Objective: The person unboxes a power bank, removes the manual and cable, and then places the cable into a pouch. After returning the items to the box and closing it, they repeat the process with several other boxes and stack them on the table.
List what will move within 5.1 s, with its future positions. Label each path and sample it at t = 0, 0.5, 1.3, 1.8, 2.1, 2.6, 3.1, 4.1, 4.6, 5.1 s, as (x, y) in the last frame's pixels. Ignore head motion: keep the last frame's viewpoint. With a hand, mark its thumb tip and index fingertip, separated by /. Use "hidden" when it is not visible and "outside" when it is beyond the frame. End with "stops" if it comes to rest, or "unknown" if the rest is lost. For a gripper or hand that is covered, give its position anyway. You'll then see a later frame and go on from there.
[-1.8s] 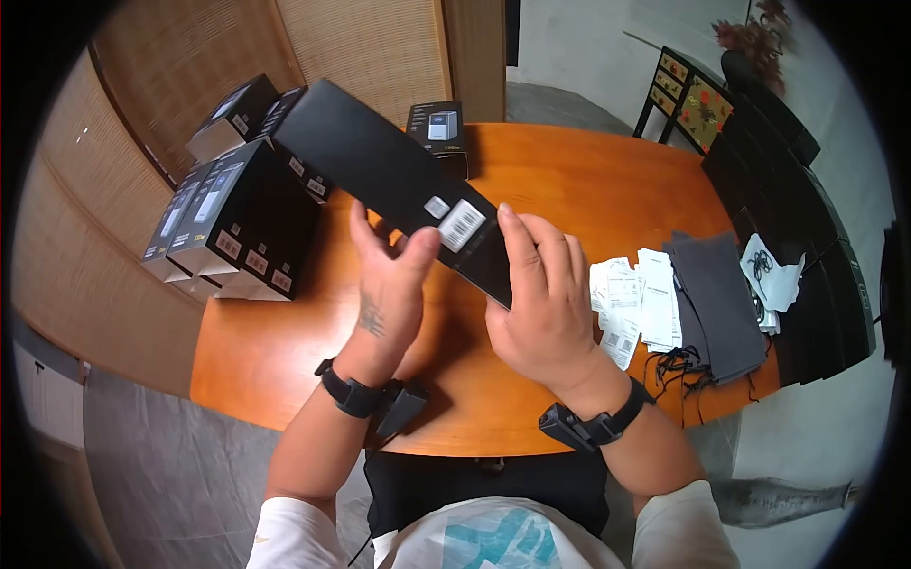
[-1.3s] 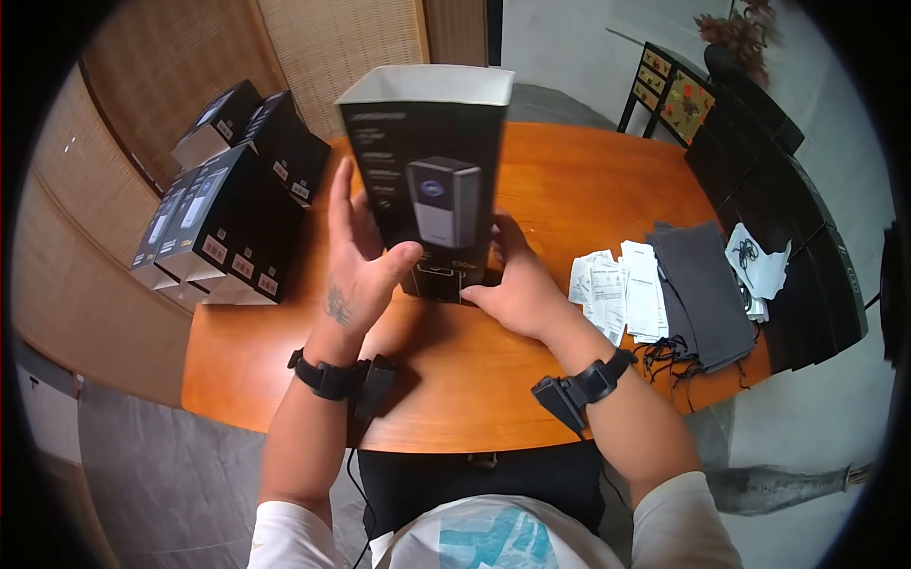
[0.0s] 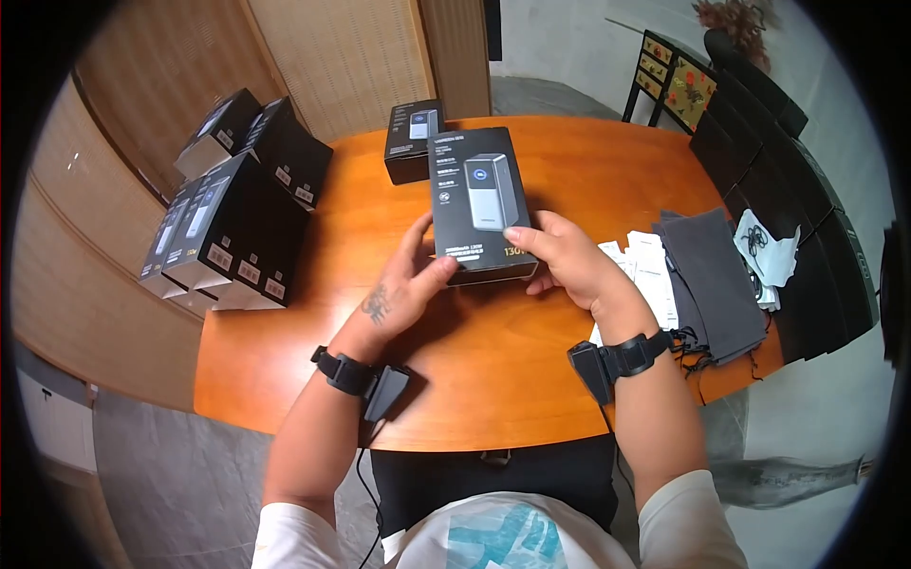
printed black power bank box sleeve: (480, 202) (513, 183) (476, 130) stops
black inner box: (491, 273) (522, 232) (483, 161) stops
black inner box: (757, 85) (757, 85) (757, 85) (757, 85) (757, 85) (757, 85) (760, 91) (418, 210) (434, 227) (430, 228)
left hand: (456, 260)/(434, 216) (509, 242)/(522, 178) (464, 171)/(469, 124) (464, 167)/(462, 129) (477, 231)/(473, 195) (454, 243)/(458, 234) (461, 253)/(466, 244) (360, 203)/(424, 188) (408, 218)/(427, 190) (408, 224)/(437, 198)
right hand: (507, 226)/(510, 234) (539, 212)/(558, 201) (496, 240)/(505, 236) (484, 251)/(490, 251) (488, 246)/(494, 245) (688, 53)/(697, 36) (770, 88)/(783, 103) (420, 292)/(466, 212) (502, 223)/(490, 218) (516, 208)/(498, 219)

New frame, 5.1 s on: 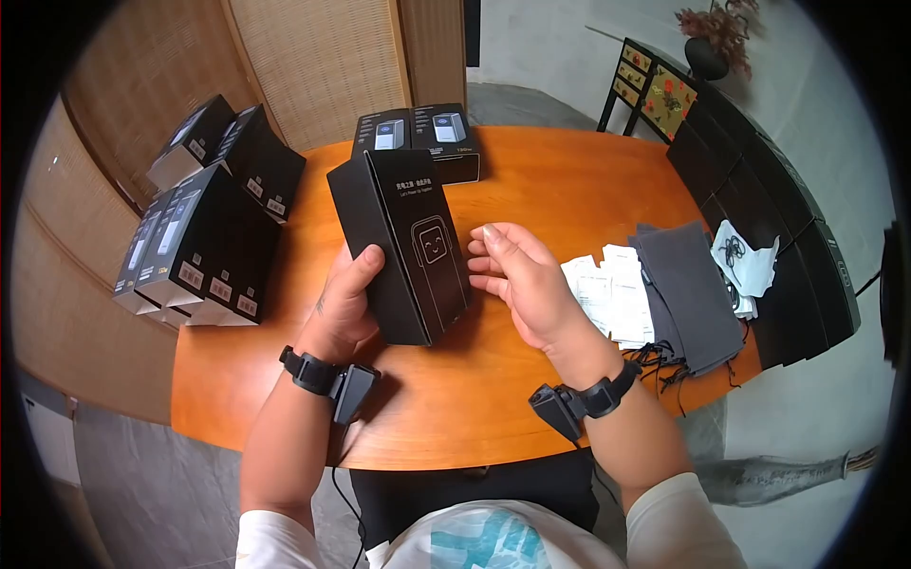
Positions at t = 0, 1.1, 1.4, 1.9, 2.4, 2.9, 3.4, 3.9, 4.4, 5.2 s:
black inner box: (401, 245) (434, 282) (426, 292) (420, 299) (441, 300) (445, 300) (456, 312) stops
small white paper card: hidden hidden hidden hidden (581, 349) (562, 335) (438, 327) (439, 340) stops
white folded paper manual: (626, 293) (626, 293) (626, 293) (626, 293) (626, 293) (626, 293) (626, 293) (624, 295) (624, 295) (553, 281)
left hand: (378, 247)/(408, 216) (386, 230)/(415, 224) (380, 247)/(360, 211) (379, 261)/(383, 219) (365, 256)/(369, 231) (371, 254)/(373, 231) (382, 262)/(386, 240) stops
right hand: (489, 227)/(470, 238) (456, 283)/(461, 226) (490, 266)/(475, 218) (475, 293)/(464, 266) (595, 354)/(587, 305) (574, 342)/(558, 303) (450, 328)/(430, 279) (638, 325)/(621, 268) (635, 330)/(619, 245) (573, 212)/(572, 210)

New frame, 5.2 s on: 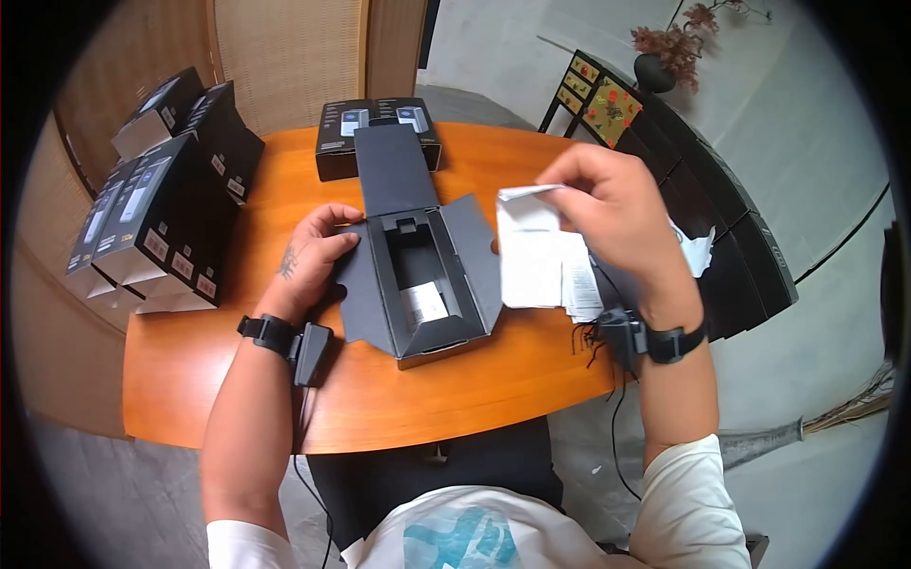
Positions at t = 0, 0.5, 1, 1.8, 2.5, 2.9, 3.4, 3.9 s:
black inner box: (424, 284) (422, 291) (439, 292) (479, 284) (483, 281) (494, 287) stops
white folded paper manual: (530, 246) (424, 246) (432, 276) (442, 282) stops
white bag with cable: (695, 250) (695, 250) (695, 250) (695, 250) (692, 235) (700, 216) (671, 256) (677, 267)
left hand: (353, 237)/(358, 216) (355, 237)/(359, 217) (355, 238)/(360, 217) (345, 218)/(356, 210) (319, 196)/(350, 211) (354, 218)/(376, 211) (357, 228)/(370, 215) (357, 229)/(369, 217)
right hand: (550, 187)/(548, 186) (435, 218)/(438, 216) (428, 234)/(425, 226) (514, 242)/(513, 228) (691, 260)/(697, 256) (684, 256)/(692, 246) (662, 306)/(687, 271) (673, 309)/(694, 280)

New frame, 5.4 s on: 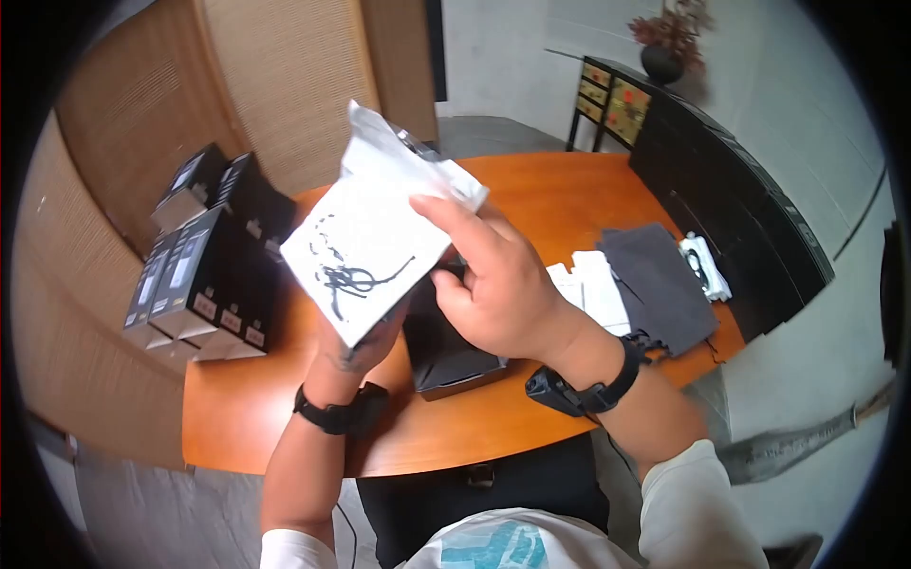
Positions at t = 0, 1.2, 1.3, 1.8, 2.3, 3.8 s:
white bag with cable: (373, 228) (434, 241) (428, 255) (439, 253) (441, 271) (542, 239)
gray drawstring pouch: hidden (422, 347) (411, 354) (405, 375) (403, 376) (388, 300)
left hand: (410, 305)/(398, 258) (410, 279)/(393, 227) (390, 260)/(397, 237) (421, 305)/(400, 224) (416, 294)/(412, 283) (378, 232)/(376, 219)
right hand: (444, 273)/(417, 203) (469, 265)/(498, 199) (463, 275)/(490, 200) (452, 297)/(453, 237) (453, 290)/(450, 273) (488, 278)/(490, 252)

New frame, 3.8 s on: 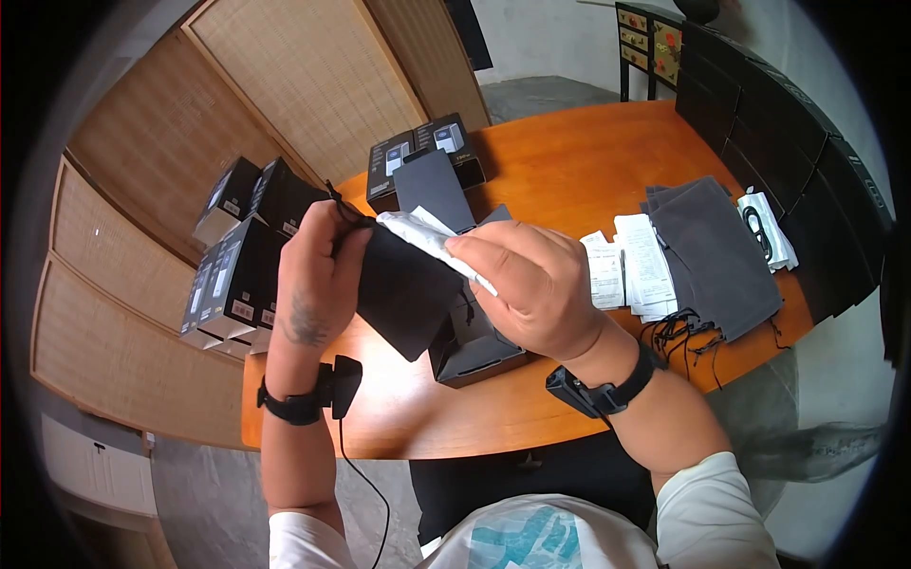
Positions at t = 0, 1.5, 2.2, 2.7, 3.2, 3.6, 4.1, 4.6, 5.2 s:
white bag with cable: (431, 242) (457, 275) (487, 220) (520, 216) hidden hidden hidden hidden hidden
gray drawstring pouch: (403, 289) (387, 303) (419, 296) (452, 238) (464, 221) (378, 173) (480, 249) (467, 240) (460, 261)
left hand: (361, 231)/(355, 219) (401, 263)/(394, 253) (437, 254)/(412, 237) (455, 176)/(443, 168) (424, 143)/(436, 139) (524, 230)/(503, 206) (440, 325)/(433, 248) (458, 235)/(442, 221) (452, 250)/(441, 223)
right hand: (474, 266)/(458, 242) (475, 270)/(462, 255) (481, 225)/(513, 189) (499, 236)/(535, 182) (463, 274)/(464, 234) (456, 299)/(456, 280) (491, 274)/(480, 222) (474, 228)/(462, 191) (466, 257)/(450, 212)

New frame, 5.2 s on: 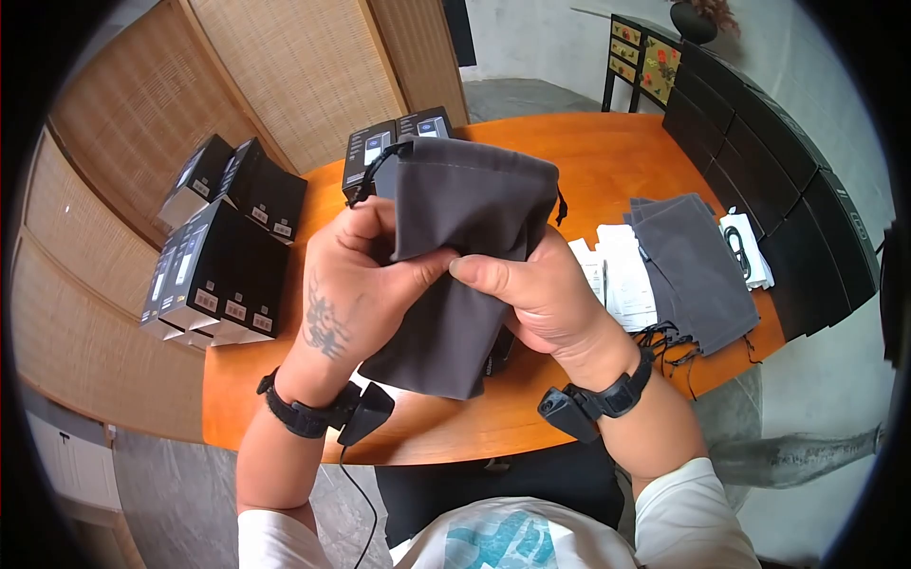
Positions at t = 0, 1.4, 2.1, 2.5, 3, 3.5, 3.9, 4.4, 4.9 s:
black inner box: (498, 351) (498, 351) (498, 351) (498, 351) (498, 351) (442, 303) (445, 305) (436, 308) (435, 311)
gray drawstring pouch: (455, 263) (401, 292) (420, 257) (424, 312) (415, 258) (434, 272) (411, 263) (422, 301) (434, 312)
left hand: (447, 251)/(436, 221) (312, 259)/(395, 247) (401, 296)/(412, 246) (382, 307)/(400, 313) (395, 290)/(383, 247) (416, 320)/(446, 290) (405, 307)/(427, 281) (392, 329)/(399, 325) (420, 363)/(406, 351)
right hand: (466, 260)/(448, 209) (468, 252)/(439, 249) (445, 285)/(434, 229) (453, 278)/(462, 285) (468, 250)/(450, 225) (474, 269)/(488, 237) (478, 270)/(478, 237) (483, 264)/(480, 234) (487, 264)/(480, 235)

